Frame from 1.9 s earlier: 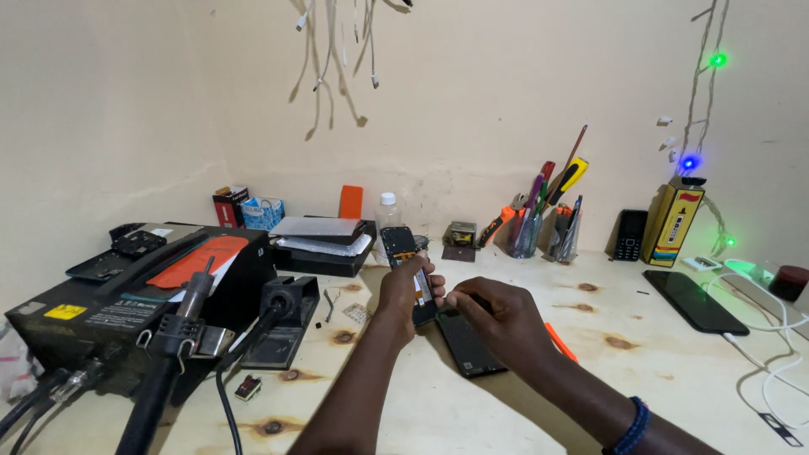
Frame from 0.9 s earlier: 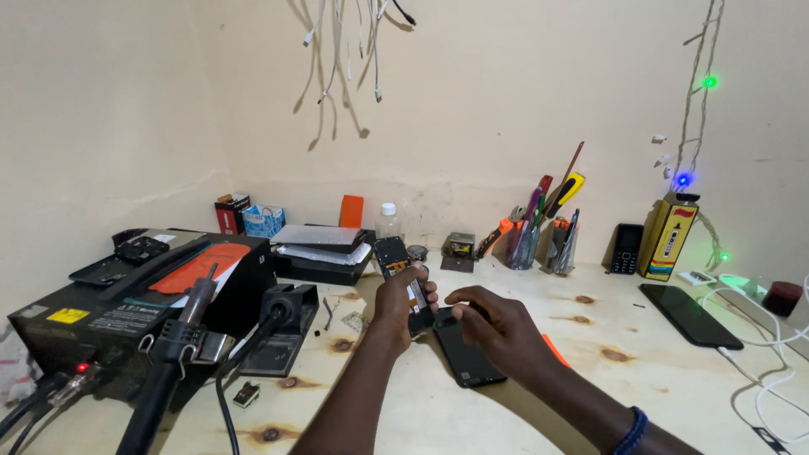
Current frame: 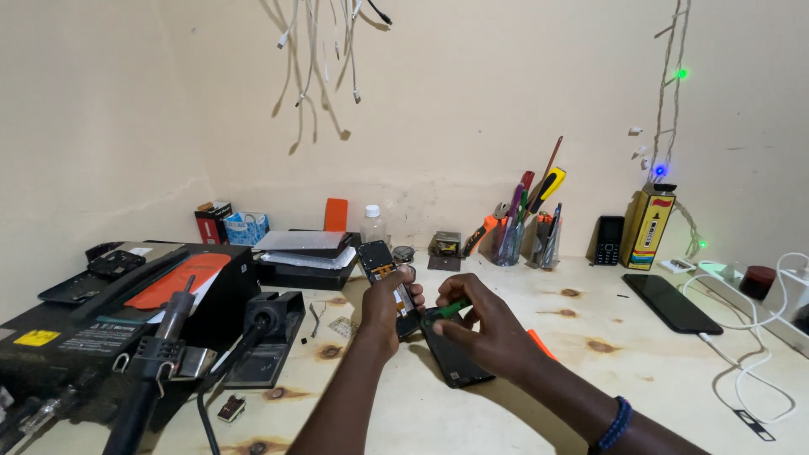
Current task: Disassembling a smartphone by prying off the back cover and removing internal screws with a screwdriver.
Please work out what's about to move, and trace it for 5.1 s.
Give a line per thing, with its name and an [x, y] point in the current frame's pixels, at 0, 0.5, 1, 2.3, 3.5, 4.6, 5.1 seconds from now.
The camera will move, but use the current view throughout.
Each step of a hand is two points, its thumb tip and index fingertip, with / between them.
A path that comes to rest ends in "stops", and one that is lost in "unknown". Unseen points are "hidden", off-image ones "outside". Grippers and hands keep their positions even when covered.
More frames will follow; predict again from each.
opened smartphone with exposed battery: [391, 289] [390, 290] [390, 290] [410, 289] [367, 294] [368, 295] [379, 292]
green-handled screwdriver: [450, 308] [448, 313] [453, 312] [499, 275] hidden [468, 324] hidden
small black phone speaker cover: hidden hidden hidden [416, 331] [394, 319] [395, 321] [403, 324]
left hand: [409, 270]/[412, 277] [411, 273]/[415, 281] [410, 272]/[415, 279] [430, 269]/[440, 285] [364, 267]/[385, 270] [371, 271]/[387, 273] [385, 266]/[401, 273]
right hand: [437, 325]/[440, 298] [444, 320]/[442, 303] [444, 319]/[443, 303] [501, 282]/[495, 270] [396, 253]/[396, 254] [395, 229]/[393, 228] [462, 308]/[451, 305]

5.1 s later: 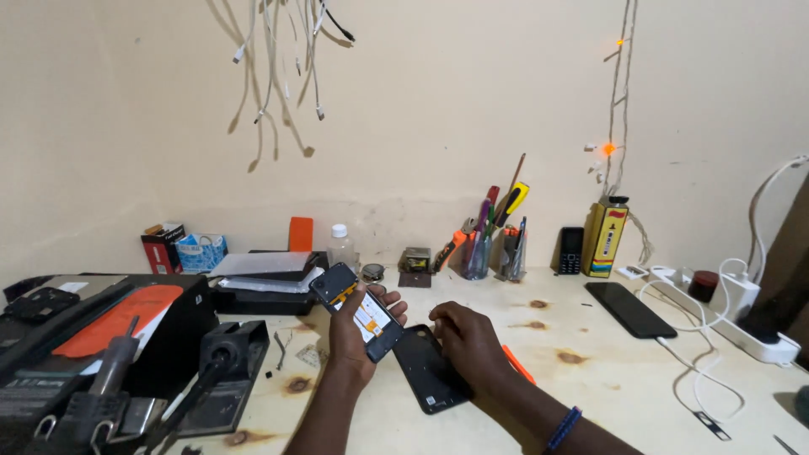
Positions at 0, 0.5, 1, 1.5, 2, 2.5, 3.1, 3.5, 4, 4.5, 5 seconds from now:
opened smartphone with exposed battery: [358, 312] [387, 324] [389, 317] stops
small black phone speaker cover: [384, 344] [412, 360] [415, 355] stops
left hand: [363, 286]/[380, 291] [392, 295]/[415, 300] [391, 290]/[415, 297] stops
right hand: [443, 323]/[432, 320] [453, 337]/[444, 333] [452, 332]/[450, 333] [452, 330]/[452, 331] [454, 333]/[450, 336] [454, 334]/[456, 331] [458, 331]/[458, 331] [455, 332]/[455, 330] [454, 336]/[458, 335] [457, 330]/[466, 323] [453, 332]/[460, 332]

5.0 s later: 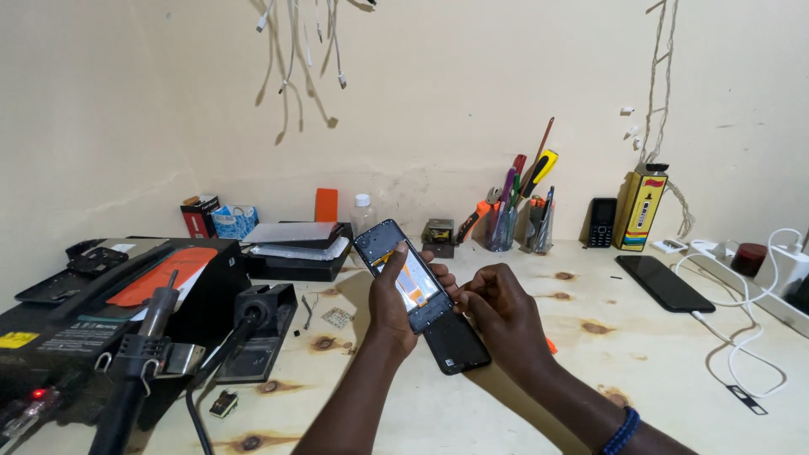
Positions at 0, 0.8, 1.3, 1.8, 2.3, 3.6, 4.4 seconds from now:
opened smartphone with exposed battery: [403, 276] [405, 273] [408, 275] [400, 270] [400, 271] [383, 277] [385, 269]
small black phone speaker cover: [430, 313] [432, 312] [434, 312] [430, 302] [432, 299] [419, 289] [462, 279]
left hand: [402, 245]/[430, 255] [410, 243]/[433, 256] [410, 245]/[435, 259] [398, 238]/[412, 256] [398, 241]/[411, 255] [375, 249]/[399, 269] [380, 243]/[402, 250]
right hand: [465, 293]/[472, 293] [466, 291]/[474, 289] [468, 291]/[478, 286] [454, 298]/[456, 295] [449, 300]/[451, 297] [427, 323]/[422, 307] [492, 277]/[478, 270]

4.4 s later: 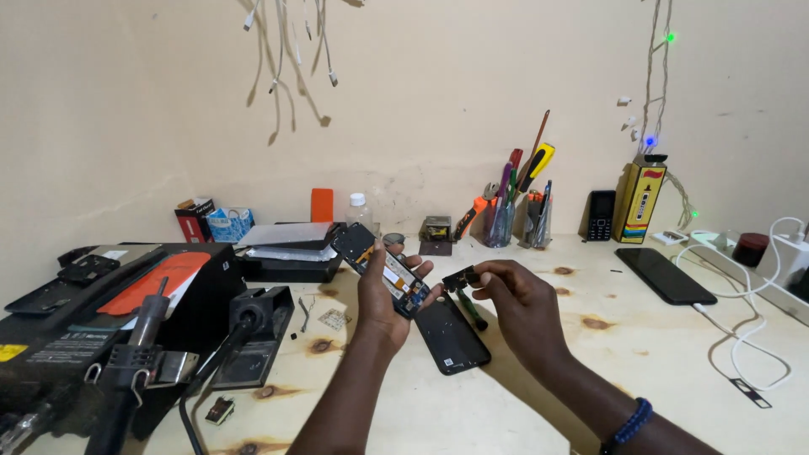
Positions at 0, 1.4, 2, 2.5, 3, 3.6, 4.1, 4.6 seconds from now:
opened smartphone with exposed battery: [382, 269] [388, 275] [406, 270] [412, 265] [410, 264] [416, 268] [414, 272] [414, 274]
small black phone speaker cover: [460, 278] [437, 310] hidden hidden hidden hidden hidden hidden
left hand: [375, 244]/[398, 250] [389, 246]/[416, 257] [396, 235]/[441, 256] [385, 227]/[448, 251] [367, 230]/[443, 245] [377, 237]/[443, 250] [378, 240]/[441, 257] [378, 243]/[439, 262]
right hand: [490, 275]/[476, 269] [480, 317]/[474, 317] [486, 314]/[480, 314] [480, 304]/[477, 298] [474, 297]/[469, 290] [447, 312]/[444, 308] stops

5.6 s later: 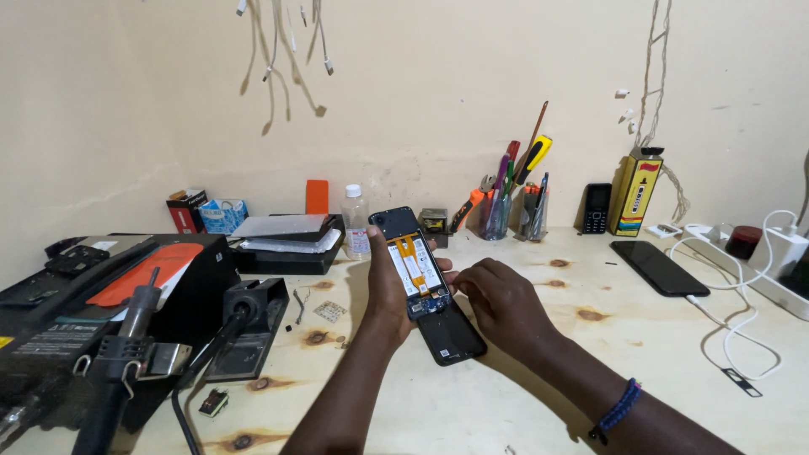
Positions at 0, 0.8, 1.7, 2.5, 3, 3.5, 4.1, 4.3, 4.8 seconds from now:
opened smartphone with exposed battery: [410, 263] [415, 266] [402, 261] [405, 261] [402, 264] [396, 265] [395, 266] [395, 264] [384, 263]
left hand: [364, 228]/[436, 244] [376, 229]/[445, 245] [360, 225]/[425, 241] [360, 226]/[431, 241] [355, 231]/[426, 242] [349, 238]/[417, 243] [353, 236]/[419, 243] [351, 234]/[415, 240] [341, 236]/[398, 237]
right hand: [465, 287]/[456, 282] [444, 302]/[442, 288] [490, 307]/[494, 306] [504, 319]/[503, 311] [483, 311]/[499, 317] [473, 286]/[470, 294] [466, 276]/[460, 268] [469, 280]/[459, 279] [450, 302]/[435, 284]

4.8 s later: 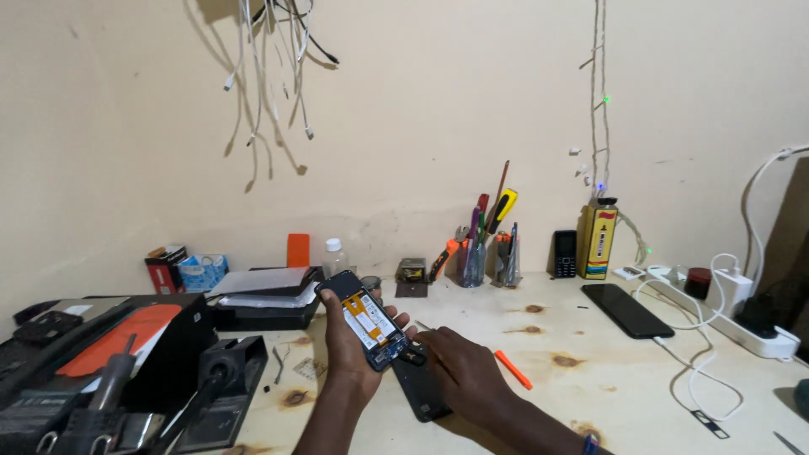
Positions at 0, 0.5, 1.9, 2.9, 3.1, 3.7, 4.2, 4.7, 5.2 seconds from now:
opened smartphone with exposed battery: [363, 318] [363, 322] [364, 324] [367, 327] [369, 325] [369, 323] [371, 323] [382, 323] [389, 326]
left hand: [320, 294]/[377, 291] [318, 296]/[378, 295] [316, 302]/[379, 297] [324, 302]/[383, 303] [325, 303]/[386, 300] [324, 300]/[385, 299] [331, 294]/[388, 298] [350, 293]/[403, 305] [358, 292]/[410, 308]
right hand: [429, 356]/[414, 338] [426, 371]/[409, 343] [431, 383]/[409, 340] [426, 375]/[411, 347] [431, 377]/[409, 345] [438, 363]/[420, 341] [418, 363]/[414, 341] [407, 381]/[400, 354] [413, 380]/[410, 366]

